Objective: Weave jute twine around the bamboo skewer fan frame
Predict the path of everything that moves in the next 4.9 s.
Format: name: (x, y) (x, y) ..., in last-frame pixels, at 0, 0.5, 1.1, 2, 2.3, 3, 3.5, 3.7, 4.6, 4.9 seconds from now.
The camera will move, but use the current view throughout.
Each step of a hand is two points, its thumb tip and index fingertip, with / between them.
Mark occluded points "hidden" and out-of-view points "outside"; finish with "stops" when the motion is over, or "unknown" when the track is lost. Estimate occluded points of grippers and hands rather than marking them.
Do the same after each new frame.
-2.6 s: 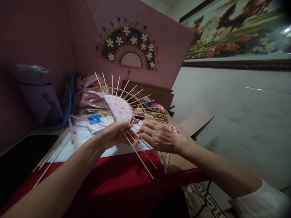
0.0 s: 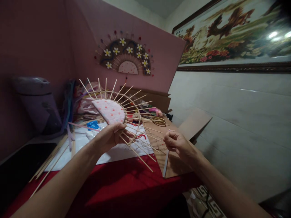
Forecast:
loose strand of jute twine: (157, 143) (157, 140) (158, 140) (158, 139) (156, 138) (145, 131) (139, 127) (138, 127) (137, 129) (138, 130)
left hand: (126, 127)/(128, 132) (126, 128)/(129, 132) (126, 128)/(126, 132) (126, 130)/(129, 134) (126, 129)/(128, 133) (127, 134)/(129, 138) (125, 129)/(127, 133) (126, 130)/(131, 131) (127, 130)/(135, 127) (128, 132)/(135, 127)
right hand: (164, 135)/(168, 142) (164, 131)/(166, 134) (166, 134)/(168, 137) (164, 127)/(165, 127) (161, 130)/(161, 131) (143, 120)/(143, 123) (137, 119)/(137, 122) (136, 124)/(137, 126) (138, 127)/(138, 129) (138, 127)/(139, 129)

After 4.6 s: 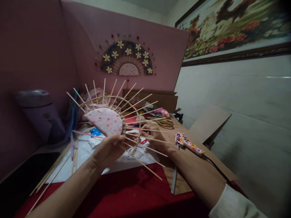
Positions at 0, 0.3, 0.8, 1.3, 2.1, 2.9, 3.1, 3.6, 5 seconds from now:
bamboo skewer fan frame with pink dotted center: (108, 122) (111, 122) (113, 110) (118, 111) (113, 116) (109, 116) (110, 116) (104, 109) (170, 95)
loose strand of jute twine: (140, 134) (141, 135) (140, 132) (146, 141) (146, 142) (146, 135) (148, 134) (141, 140) (156, 130)
ball of jute twine: (140, 120) (140, 120) (140, 120) (140, 120) (140, 120) (140, 120) (140, 120) (140, 120) (150, 112)
left hand: (125, 138)/(135, 134) (126, 140)/(134, 134) (124, 126)/(134, 122) (119, 118)/(127, 120) (117, 128)/(126, 123) (115, 124)/(122, 120) (118, 124)/(123, 121) (118, 112)/(124, 110) (148, 113)/(146, 113)
right hand: (141, 132)/(141, 134) (141, 133)/(142, 134) (141, 129)/(143, 132) (145, 125)/(146, 128) (146, 124)/(146, 126) (149, 124)/(146, 124) (158, 116)/(155, 116) (149, 125)/(148, 117) (159, 114)/(158, 114)

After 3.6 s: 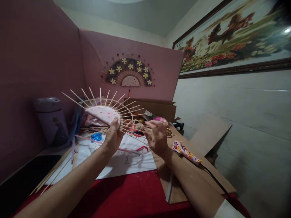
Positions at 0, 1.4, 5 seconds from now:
bamboo skewer fan frame with pink dotted center: (106, 115) (165, 104) (195, 120)
loose strand of jute twine: (139, 145) (152, 136) (131, 198)
ball of jute twine: (140, 128) (149, 120) (115, 141)
left hand: (119, 118)/(124, 116) (146, 120)/(144, 120) (115, 143)/(117, 140)
right hand: (147, 131)/(146, 123) (156, 121)/(156, 121) (178, 115)/(177, 117)

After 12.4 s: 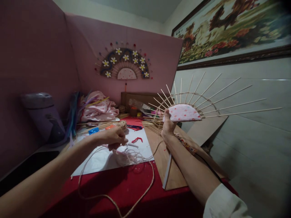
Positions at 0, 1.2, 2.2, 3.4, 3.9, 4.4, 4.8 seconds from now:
bamboo skewer fan frame with pink dotted center: (184, 111) (183, 112) (180, 111) (162, 113) (164, 109) (164, 109) (160, 110)
loose strand of jute twine: (133, 159) (122, 159) (122, 159) (122, 159) (126, 158) (123, 156) (121, 157)
pink pipe cleaner: (114, 144) (112, 131) (80, 105) (78, 112) stops
left hand: (129, 140)/(122, 145) (100, 122)/(103, 124) (85, 109)/(80, 107) (135, 127)/(134, 120) (135, 129)/(135, 131) (127, 124)/(126, 124) (124, 122)/(125, 123)
right hand: (167, 110)/(167, 111) (166, 110)/(167, 113) (163, 111)/(165, 111) (148, 120)/(147, 119) (152, 116)/(152, 115) (157, 115)/(158, 115) (158, 114)/(157, 114)

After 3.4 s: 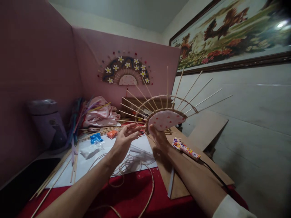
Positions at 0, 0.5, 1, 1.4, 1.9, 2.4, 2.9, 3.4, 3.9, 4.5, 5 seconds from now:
bamboo skewer fan frame with pink dotted center: (165, 117) (166, 114) (166, 113) (162, 114) (165, 114) (167, 114) (167, 119) (158, 123) (153, 124) (147, 120) (146, 120)
loose strand of jute twine: (132, 165) (130, 164) (127, 163) (125, 163) (126, 162) (133, 165) (137, 164) (139, 164) (136, 166) (144, 167) (143, 167)
left hand: (139, 132)/(137, 125) (138, 134)/(138, 136) (130, 129)/(129, 128) (127, 127)/(127, 127) (126, 126)/(127, 125) (137, 137)/(145, 134) (145, 141)/(145, 147) (143, 133)/(146, 131) (137, 131)/(141, 131) (143, 140)/(146, 141) (139, 132)/(142, 130)
right hand: (151, 125)/(150, 123) (155, 120)/(155, 119) (160, 119)/(160, 119) (160, 119)/(159, 119) (161, 117)/(160, 117) (161, 116)/(160, 119) (159, 118)/(155, 121) (152, 125)/(142, 131) (151, 125)/(137, 133) (151, 124)/(144, 128) (152, 123)/(144, 127)

